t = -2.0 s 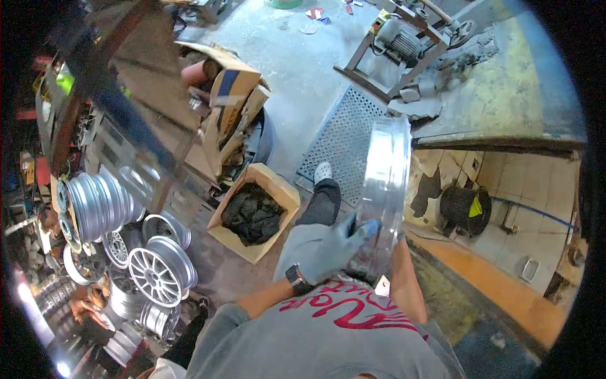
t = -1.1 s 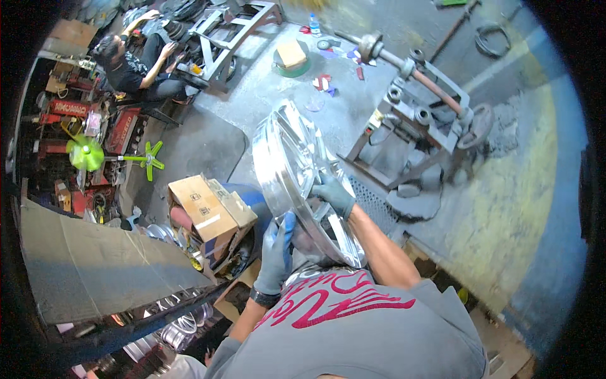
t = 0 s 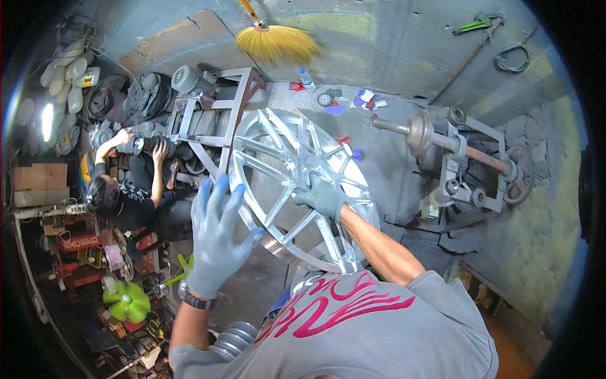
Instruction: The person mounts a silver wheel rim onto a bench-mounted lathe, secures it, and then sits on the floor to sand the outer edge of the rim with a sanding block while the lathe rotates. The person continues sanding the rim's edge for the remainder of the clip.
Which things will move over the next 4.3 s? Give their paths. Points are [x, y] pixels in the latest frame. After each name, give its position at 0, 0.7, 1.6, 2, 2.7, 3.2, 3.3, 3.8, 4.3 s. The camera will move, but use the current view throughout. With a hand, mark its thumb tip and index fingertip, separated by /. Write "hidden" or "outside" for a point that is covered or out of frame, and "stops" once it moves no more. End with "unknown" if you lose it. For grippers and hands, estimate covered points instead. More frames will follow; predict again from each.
silver wheel rim: [303, 188] [295, 127] [298, 105] [309, 128] [320, 114] [317, 112] [318, 110] [320, 111] [328, 110]
left hand: [257, 232]/[239, 189] [256, 133]/[260, 115] [279, 113]/[283, 94] [288, 100]/[291, 85] [301, 100]/[305, 84] [299, 99]/[305, 84] [300, 99]/[305, 81] [304, 100]/[313, 81] [309, 94]/[319, 78]
right hand: [298, 199]/[310, 185] [286, 144]/[303, 135] [295, 207]/[299, 206] [305, 188]/[302, 188] [315, 189]/[321, 174] stops

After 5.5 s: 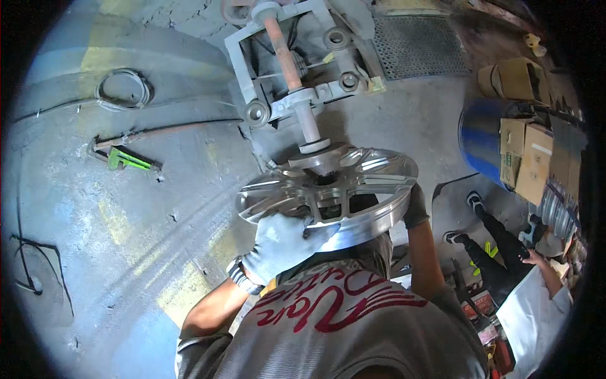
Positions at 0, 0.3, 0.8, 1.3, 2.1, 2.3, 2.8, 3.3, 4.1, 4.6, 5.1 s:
silver wheel rim: [328, 197] [328, 195] [329, 190] [327, 189] [326, 187] [303, 182] [281, 188] [296, 179] [333, 175] [338, 175] [334, 176]
round metal centering cone: [257, 113] [257, 113] [257, 113] [257, 113] [257, 113] [257, 113] [246, 113] [232, 106] [348, 224] [321, 203] [327, 205]
left hand: [332, 234]/[306, 227] [328, 233]/[309, 220] [325, 230]/[306, 225] [313, 231]/[304, 220] [326, 218]/[315, 208] [333, 211]/[321, 212] [331, 213]/[321, 208] [319, 213]/[310, 205] [287, 179]/[262, 188] [293, 175]/[266, 186] [293, 164]/[267, 177]
right hand: [411, 178]/[399, 173] [413, 173]/[400, 168] [420, 178]/[408, 173] [415, 172]/[404, 168] [422, 176]/[414, 172] [432, 147]/[441, 143] [261, 126]/[251, 117] [235, 123]/[233, 90] [354, 221]/[353, 215] [331, 200]/[328, 195] [314, 209]/[335, 199]

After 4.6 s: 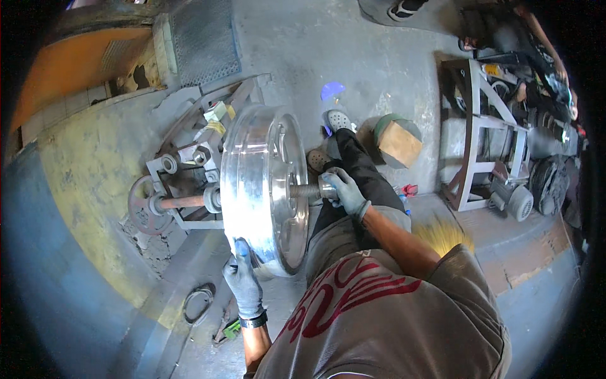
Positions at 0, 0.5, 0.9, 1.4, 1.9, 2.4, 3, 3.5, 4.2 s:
silver wheel rim: [265, 189] [265, 195] [264, 194] [264, 194] [259, 193] [259, 194] [260, 188] [265, 192] [249, 225]
round metal centering cone: [327, 188] [325, 186] [314, 186] [299, 189] [297, 187] [297, 186] [299, 187] hidden hidden
left hand: [241, 245]/[246, 268] [231, 243]/[239, 265] [229, 241]/[236, 265] [230, 240]/[237, 263] [239, 247]/[251, 265] [241, 239]/[257, 252] [248, 237]/[262, 251] [255, 233]/[266, 244] [266, 227]/[270, 220]
right hand: [327, 176]/[325, 174] [326, 202]/[325, 173] [316, 196]/[315, 176] [304, 204]/[305, 170] [303, 206]/[301, 168] [301, 201]/[301, 169] [302, 204]/[304, 174] [309, 202]/[308, 164] [192, 133]/[181, 116]

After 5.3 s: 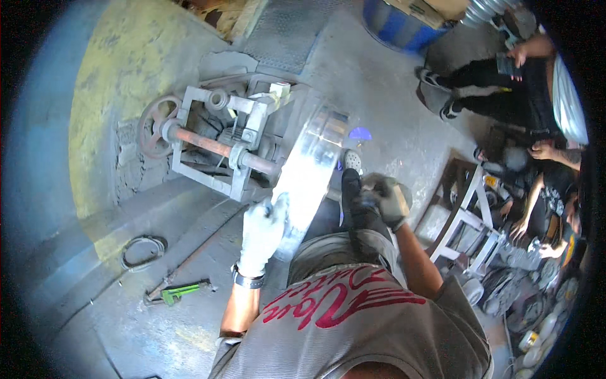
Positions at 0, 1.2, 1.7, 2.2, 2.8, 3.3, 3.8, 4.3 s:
large metal hex nut: [369, 197] [338, 195] stops
right hand: [367, 188]/[368, 178] [339, 190]/[331, 196] [340, 187]/[335, 185] [341, 184]/[335, 185] [343, 184]/[335, 187] [348, 186]/[336, 194] [337, 186]/[329, 196] [338, 185]/[330, 188]

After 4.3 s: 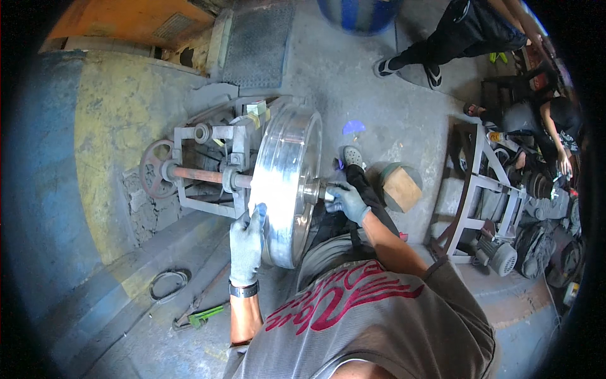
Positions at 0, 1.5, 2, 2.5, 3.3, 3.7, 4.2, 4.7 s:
right hand: [332, 184]/[327, 188] [326, 185]/[323, 192] [331, 179]/[326, 187] [328, 182]/[323, 188] [327, 184]/[322, 192] [323, 182]/[323, 181] [326, 178]/[323, 195] [323, 199]/[325, 186]

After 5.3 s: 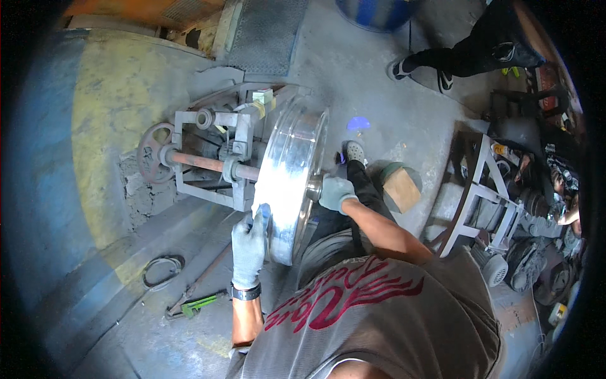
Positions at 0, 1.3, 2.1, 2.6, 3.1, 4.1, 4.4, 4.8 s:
silver wheel rim: [291, 180] [294, 179] [309, 183] [311, 175] [313, 184] [308, 189] [314, 190] [310, 179]
left hand: [261, 208]/[266, 226] [241, 251]/[251, 245] [264, 244]/[271, 245] [260, 219]/[253, 211] [266, 247]/[274, 250] [253, 255]/[263, 254] [243, 241]/[244, 235] [255, 232]/[267, 232]
right hand: [322, 195]/[328, 184] [326, 198]/[331, 185] [330, 200]/[333, 190] [327, 201]/[333, 192] [325, 200]/[323, 190] [329, 205]/[330, 194] [327, 208]/[331, 196] [327, 209]/[328, 198]

